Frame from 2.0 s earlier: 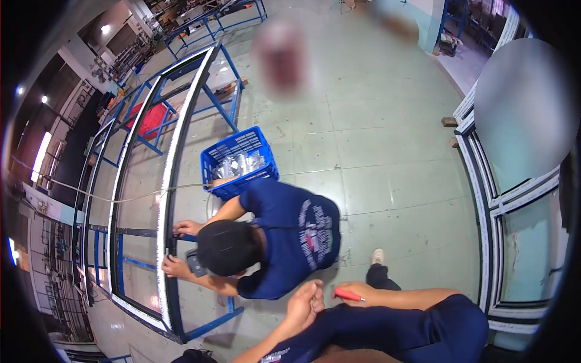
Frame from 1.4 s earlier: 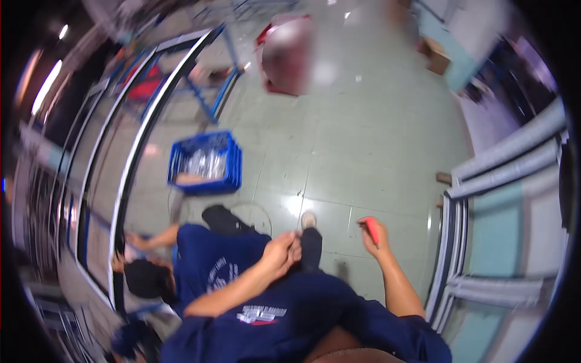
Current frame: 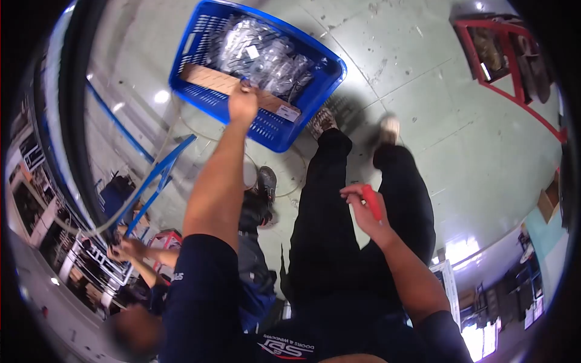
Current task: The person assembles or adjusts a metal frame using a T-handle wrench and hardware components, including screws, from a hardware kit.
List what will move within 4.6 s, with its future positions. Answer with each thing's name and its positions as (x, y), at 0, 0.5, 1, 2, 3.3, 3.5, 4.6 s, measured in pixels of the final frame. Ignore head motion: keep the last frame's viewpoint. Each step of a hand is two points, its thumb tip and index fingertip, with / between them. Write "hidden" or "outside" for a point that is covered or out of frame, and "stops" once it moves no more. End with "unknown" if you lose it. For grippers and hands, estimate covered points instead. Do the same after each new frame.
red T-handle hex wrench: (372, 201) (372, 161) (366, 161) (368, 153) (366, 160) (361, 161) (250, 44)
left hand: (255, 85)/(248, 84) (251, 50)/(239, 49) (279, 67)/(275, 66) (215, 52)/(212, 57) (250, 63)/(256, 45) (250, 62)/(239, 46) (270, 58)/(238, 49)
right hand: (351, 194)/(344, 191) (353, 157)/(347, 154) (349, 158)/(343, 156) (349, 154)/(343, 149) (349, 156)/(343, 154) (347, 157)/(342, 156) (263, 45)/(261, 43)

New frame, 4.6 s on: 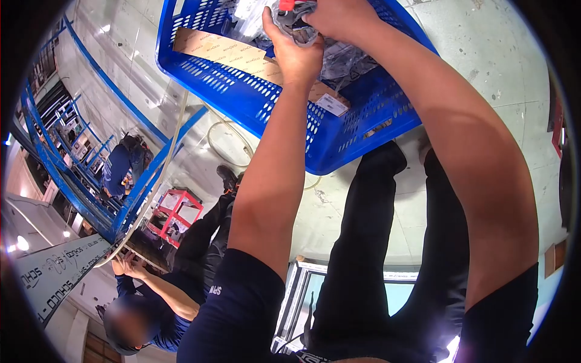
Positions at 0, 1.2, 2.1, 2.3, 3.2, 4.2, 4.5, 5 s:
red T-handle hex wrench: (287, 5) (270, 6) (326, 121) (339, 152) (338, 136) (348, 43) (326, 42) (355, 77)
black hinge in a clear plastic bag: (296, 20) (294, 23) (316, 40) (320, 44) (320, 41) (320, 45) (313, 40) (293, 29)
left hand: (323, 33)/(263, 9) (325, 30)/(279, 12) (278, 44)/(303, 30) (280, 31)/(311, 28) (308, 32)/(322, 33) (307, 34)/(321, 36) (303, 33)/(318, 39) (283, 39)/(284, 47)
right hand: (315, 10)/(311, 4) (295, 9)/(305, 5) (342, 96)/(337, 84) (354, 123)/(348, 108) (348, 114)/(347, 104) (348, 57)/(353, 67) (331, 58)/(342, 59) (351, 90)/(345, 99)

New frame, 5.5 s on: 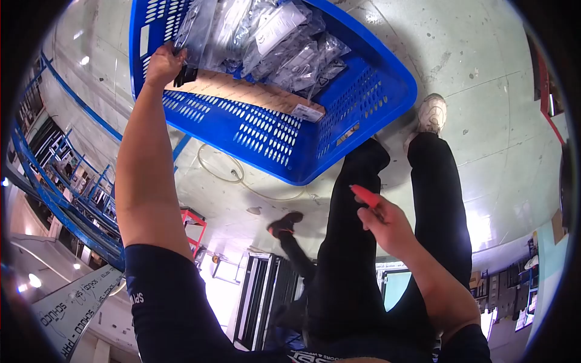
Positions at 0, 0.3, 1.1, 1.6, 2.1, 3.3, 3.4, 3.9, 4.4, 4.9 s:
red T-handle hex wrench: (365, 195) (363, 191) (501, 265) (410, 340) (389, 334) (407, 356) (402, 356) outside (166, 208) (153, 164)
black hinge in a clear plastic bag: (192, 41) (199, 36) (178, 43) stops
left hand: (184, 50)/(175, 47) (192, 47)/(176, 48) (420, 325)/(432, 319) (346, 325)/(341, 308) (332, 303)/(332, 287) outside outside outside (168, 193)/(192, 196) (152, 151)/(179, 151)
right hand: (360, 212)/(359, 201) (360, 209)/(360, 199) (484, 271)/(482, 264) (415, 337)/(419, 327) (384, 335)/(392, 325) (408, 353)/(410, 341) (406, 352)/(407, 340) outside (272, 156)/(266, 136) (334, 34)/(306, 23)

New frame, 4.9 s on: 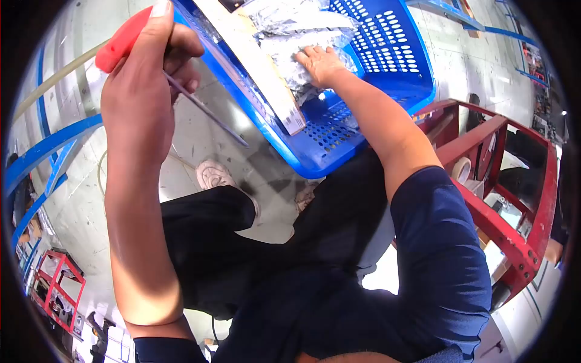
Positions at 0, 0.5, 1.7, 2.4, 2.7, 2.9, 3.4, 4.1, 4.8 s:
red T-handle hex wrench: (132, 38) (168, 30) (151, 125) stops
clear hardware kit bag with white paper insert: hidden hidden hidden hidden hidden hidden hidden (305, 57) (334, 56)
left hand: (165, 11)/(188, 48) (193, 16)/(208, 30) (147, 135)/(150, 132) (115, 99)/(126, 91) outside outside outside outside outside/(305, 10)
right hand: (315, 75)/(298, 56) (261, 46)/(259, 49) (274, 99)/(275, 89) (309, 70)/(311, 61) (334, 57)/(332, 57) (330, 72)/(328, 72) (305, 44)/(300, 45) (323, 80)/(322, 72) (345, 29)/(321, 20)

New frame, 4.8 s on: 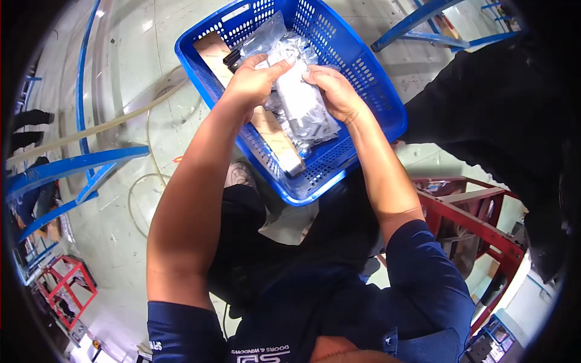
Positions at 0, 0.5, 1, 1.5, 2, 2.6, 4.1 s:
clear hardware kit bag with white paper insert: (301, 98) (278, 80) (287, 78) (296, 97) (283, 95) (263, 128) (175, 217)
left hand: (283, 58)/(278, 70) (276, 58)/(272, 71) (301, 81)/(304, 76) (290, 109)/(285, 96) (278, 100)/(281, 91) (272, 123)/(266, 116) (169, 208)/(172, 208)
right hand: (305, 78)/(292, 75) (292, 95)/(297, 87) (317, 84)/(312, 83) (304, 98)/(310, 77) (320, 81)/(325, 86) (279, 109)/(282, 80) (171, 182)/(171, 175)

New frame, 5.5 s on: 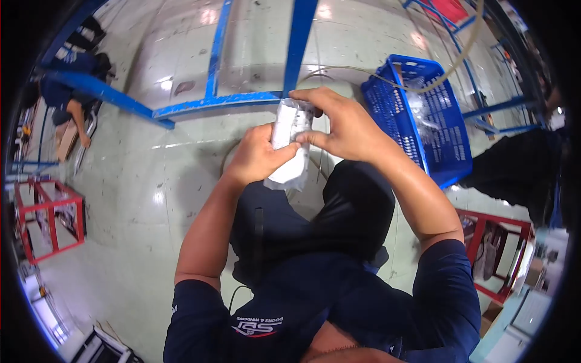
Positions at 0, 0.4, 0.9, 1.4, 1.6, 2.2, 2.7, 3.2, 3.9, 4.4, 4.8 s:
clear hardware kit bag with white paper insert: (290, 145) (290, 181) (289, 207) (290, 211) (281, 214) (263, 218) (253, 246) (254, 242) (261, 236) stops
left hand: (296, 146)/(292, 137) (297, 174)/(290, 171) (293, 198)/(275, 201) (296, 211)/(281, 212) (285, 213)/(271, 214) (264, 226)/(256, 222) (251, 233)/(262, 232) (263, 228)/(261, 235) (267, 225)/(262, 233) (266, 230)/(255, 234) (268, 235)/(258, 238)
right hand: (306, 134)/(298, 98) (299, 146)/(294, 132) (294, 172)/(283, 161) (303, 188)/(293, 173) (292, 186)/(280, 176) (275, 192)/(262, 194) (269, 209)/(249, 213) (266, 206)/(256, 203) (265, 208)/(260, 201) (259, 203)/(257, 199) (260, 181)/(249, 169)

